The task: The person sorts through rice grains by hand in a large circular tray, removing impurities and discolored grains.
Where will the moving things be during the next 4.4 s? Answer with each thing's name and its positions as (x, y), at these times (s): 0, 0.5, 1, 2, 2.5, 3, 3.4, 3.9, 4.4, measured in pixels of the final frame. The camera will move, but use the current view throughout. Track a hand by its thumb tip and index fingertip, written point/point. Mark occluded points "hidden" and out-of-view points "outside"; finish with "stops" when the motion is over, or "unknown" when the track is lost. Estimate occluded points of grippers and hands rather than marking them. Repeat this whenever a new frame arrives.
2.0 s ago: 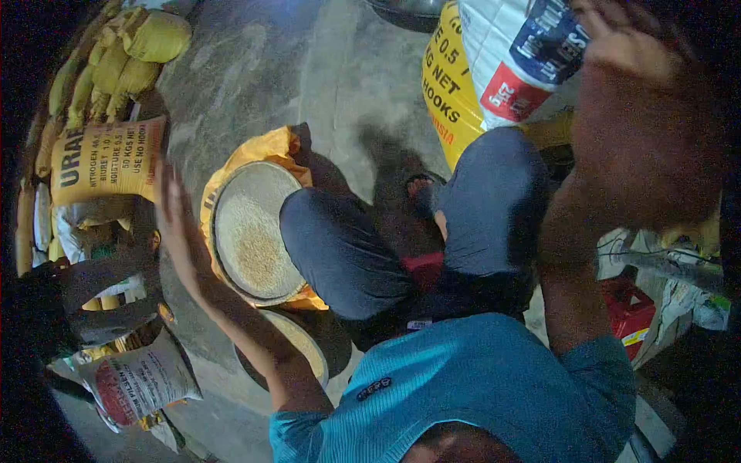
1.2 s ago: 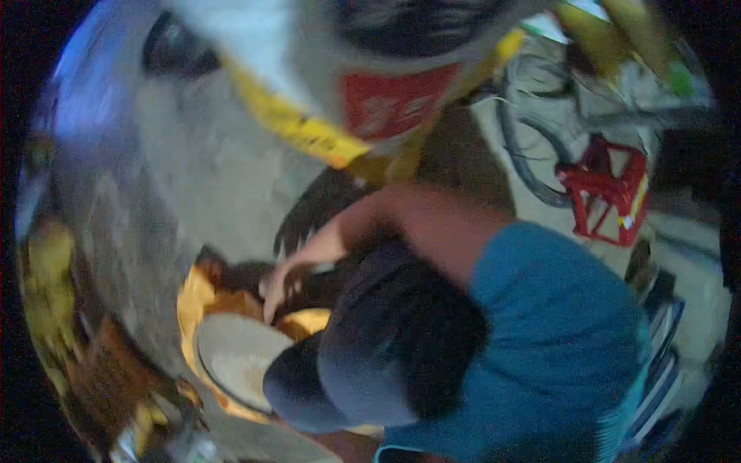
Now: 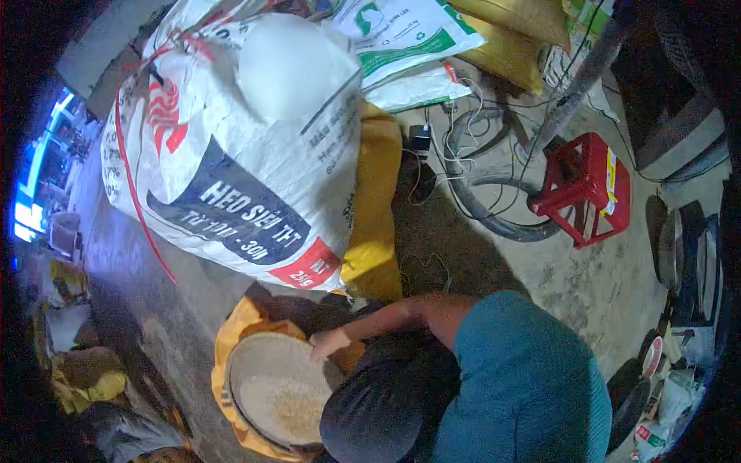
round woven bamboo tray of rice: (282, 390) (296, 368) (296, 368) (296, 368) (296, 368) (296, 368) (296, 368) (300, 371) (297, 433)
flat empty orange-yellow sack: (278, 380) (293, 372) (293, 372) (293, 372) (293, 372) (293, 372) (293, 372) (299, 383) (298, 438)
right hand: (315, 365)/(320, 360) (367, 312)/(368, 309) (598, 205)/(586, 205) (484, 282)/(484, 281) (412, 294)/(399, 304) (391, 300)/(381, 294) (339, 320)/(342, 317) (314, 322)/(316, 313) (282, 390)/(284, 382)

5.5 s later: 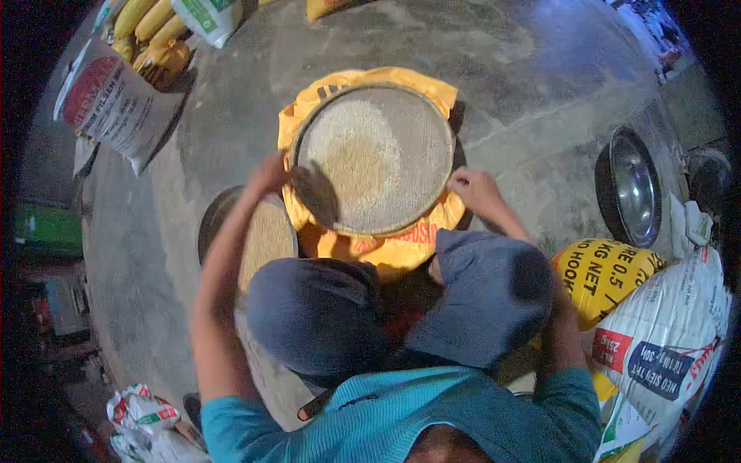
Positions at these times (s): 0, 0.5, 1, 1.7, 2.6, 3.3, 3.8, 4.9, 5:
left hand: (300, 172)/(288, 155) (335, 177)/(334, 174) (338, 163)/(336, 158) (360, 151)/(359, 147) (354, 147)/(352, 152) (345, 139)/(350, 145) (351, 149)/(349, 151) (356, 160)/(354, 158) (356, 159)/(354, 157)
right hand: (452, 183)/(455, 180) (400, 136)/(402, 134) (378, 152)/(380, 152) (380, 143)/(381, 145) (377, 145)/(377, 146) (378, 145)/(381, 146) (373, 148)/(375, 147) (377, 145)/(376, 149) (378, 141)/(376, 145)

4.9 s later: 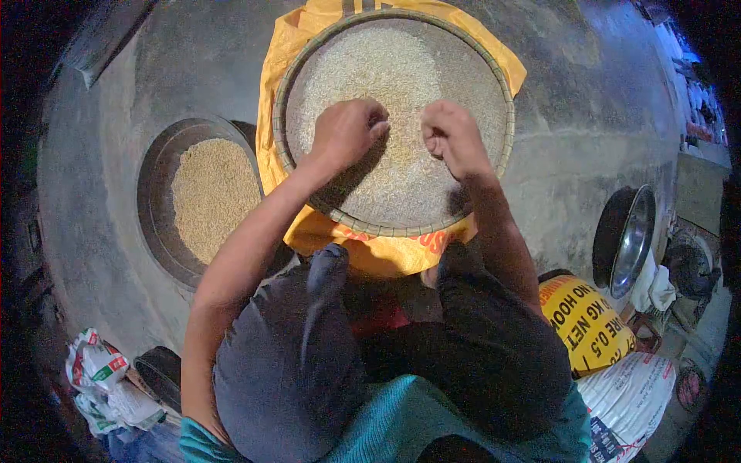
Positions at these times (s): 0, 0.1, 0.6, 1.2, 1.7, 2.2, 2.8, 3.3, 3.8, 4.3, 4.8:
left hand: (384, 125)/(381, 119) (385, 124)/(381, 117) (360, 99)/(365, 108) (394, 126)/(385, 118) (370, 100)/(373, 107) (375, 115)/(373, 117) (395, 127)/(389, 121) (376, 113)/(375, 122) (380, 124)/(376, 126) (379, 116)/(374, 122) (366, 108)/(364, 115)
right hand: (425, 116)/(420, 121) (431, 113)/(425, 117) (427, 119)/(420, 122) (429, 122)/(427, 129) (410, 137)/(411, 134) (407, 132)/(411, 132) (409, 123)/(411, 118) (411, 127)/(412, 125) (403, 131)/(408, 128) (401, 138)/(404, 136) (422, 119)/(416, 129)

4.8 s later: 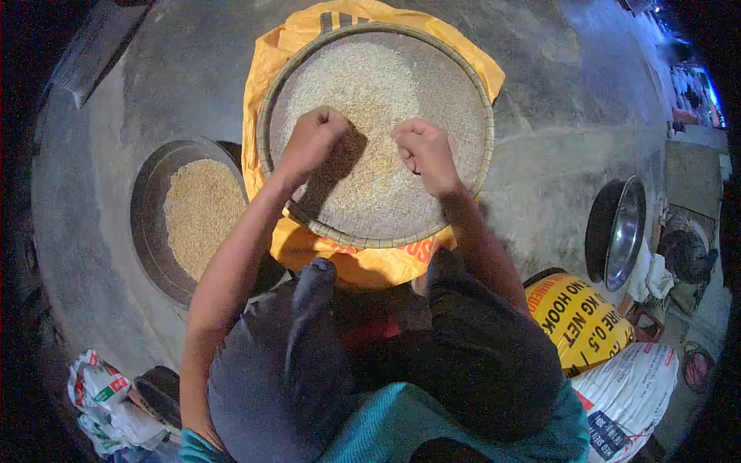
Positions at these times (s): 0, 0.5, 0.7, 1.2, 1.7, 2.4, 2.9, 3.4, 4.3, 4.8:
left hand: (345, 123)/(344, 130) (345, 136)/(338, 131) (353, 141)/(344, 134) (334, 118)/(340, 127) (359, 134)/(353, 128) (350, 125)/(344, 120) (349, 122)/(346, 127) (339, 120)/(338, 127) (357, 158)/(352, 151) (352, 157)/(346, 149)
right hand: (400, 131)/(396, 141) (387, 139)/(385, 138) (400, 133)/(391, 137) (382, 140)/(380, 138) (367, 136)/(371, 132) (366, 148)/(372, 140) (386, 137)/(384, 149) (375, 152)/(378, 151) (380, 159)/(380, 165) (365, 165)/(373, 163)

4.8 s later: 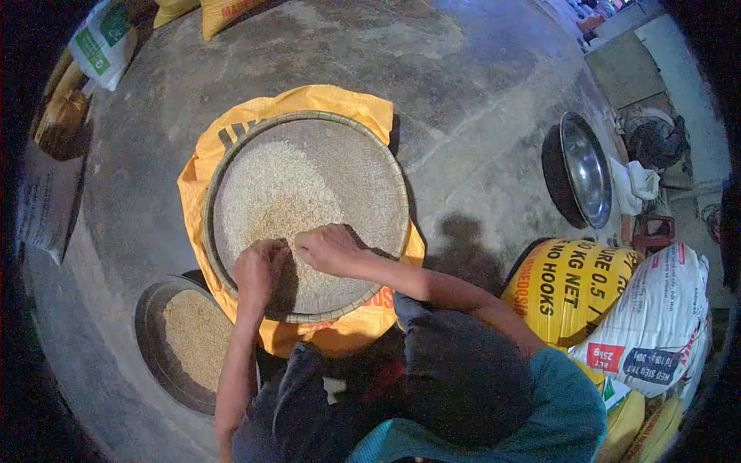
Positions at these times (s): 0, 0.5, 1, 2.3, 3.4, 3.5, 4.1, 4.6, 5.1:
left hand: (285, 252)/(279, 246) (263, 241)/(263, 246) (277, 251)/(268, 249) (292, 266)/(283, 258) (268, 252)/(268, 254) (266, 254)/(269, 254) (275, 243)/(269, 238) (286, 227)/(282, 223) (262, 227)/(266, 233)
right hand: (300, 252)/(307, 247) (296, 249)/(299, 246) (305, 238)/(307, 240) (297, 254)/(305, 260) (296, 273)/(301, 263) (295, 275)/(299, 267) (301, 224)/(301, 228) (307, 216)/(307, 220) (292, 227)/(294, 221)

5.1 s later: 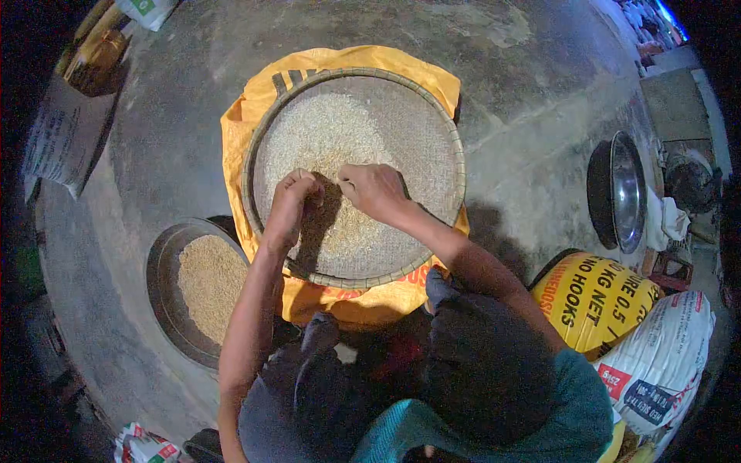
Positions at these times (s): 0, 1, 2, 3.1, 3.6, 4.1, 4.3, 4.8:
left hand: (311, 179)/(314, 186) (277, 185)/(277, 190) (300, 168)/(309, 171) (309, 167)/(308, 172) (317, 173)/(310, 175) (317, 184)/(305, 181) (308, 177)/(306, 182) (309, 191)/(303, 198)
right hand: (342, 185)/(345, 179) (347, 164)/(349, 169) (357, 152)/(352, 156) (334, 165)/(334, 164) (340, 165)/(341, 168) (361, 166)/(356, 176) (346, 180)/(347, 181) (360, 171)/(357, 175)

